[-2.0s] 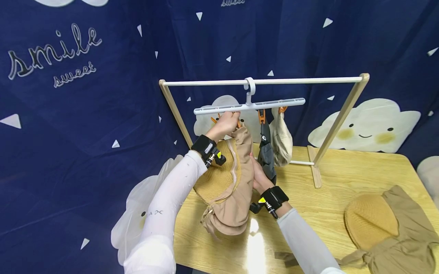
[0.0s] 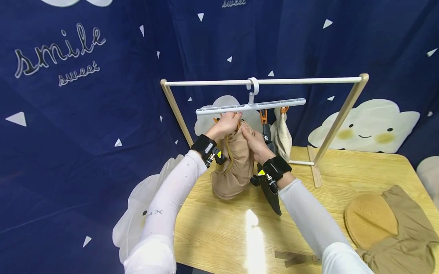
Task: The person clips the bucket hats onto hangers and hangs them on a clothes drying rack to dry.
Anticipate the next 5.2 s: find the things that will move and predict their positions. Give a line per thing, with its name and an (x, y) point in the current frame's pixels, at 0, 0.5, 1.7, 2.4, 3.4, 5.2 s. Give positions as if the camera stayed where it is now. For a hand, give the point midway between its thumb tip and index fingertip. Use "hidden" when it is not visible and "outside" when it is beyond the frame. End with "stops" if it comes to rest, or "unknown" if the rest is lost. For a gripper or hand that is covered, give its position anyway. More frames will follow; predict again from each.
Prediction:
pinkish-beige sun hat with straw crown: (235, 164) (238, 161) (231, 158) (237, 158) (241, 159) (243, 152)
left hand: (243, 115) (241, 115) (243, 116) (246, 115) (232, 131) (227, 121)
right hand: (244, 128) (246, 129) (245, 125) (244, 126) (253, 145) (438, 213)

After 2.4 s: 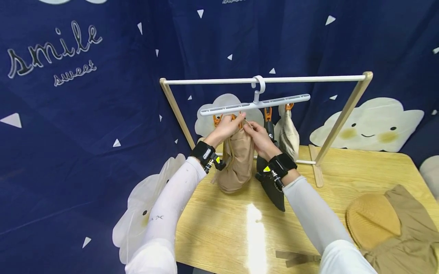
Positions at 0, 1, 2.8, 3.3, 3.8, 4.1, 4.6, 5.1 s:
pinkish-beige sun hat with straw crown: (237, 158) (242, 163) (249, 155) stops
khaki sun hat with straw crown and ties: (396, 231) (396, 231) (396, 231) (389, 232) (383, 232) (379, 233) (368, 231) (359, 225)
left hand: (247, 115) (233, 130) (228, 120) (229, 119) (229, 119) (228, 116) stops
right hand: (245, 125) (254, 145) outside unknown

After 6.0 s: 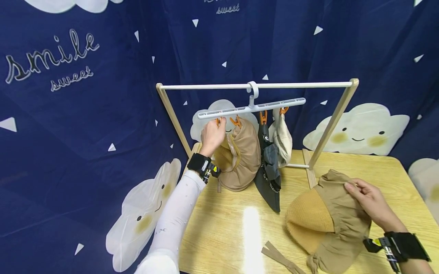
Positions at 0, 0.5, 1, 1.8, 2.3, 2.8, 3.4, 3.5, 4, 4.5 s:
khaki sun hat with straw crown and ties: (329, 221) (309, 208) (279, 205) (237, 200) (225, 196) (221, 191) (222, 185) (221, 184) (216, 183) (217, 180)
right hand: (345, 186) (330, 181) (299, 174) (256, 167) (242, 165) (239, 156) (236, 148) (235, 147) (231, 145) (230, 140)

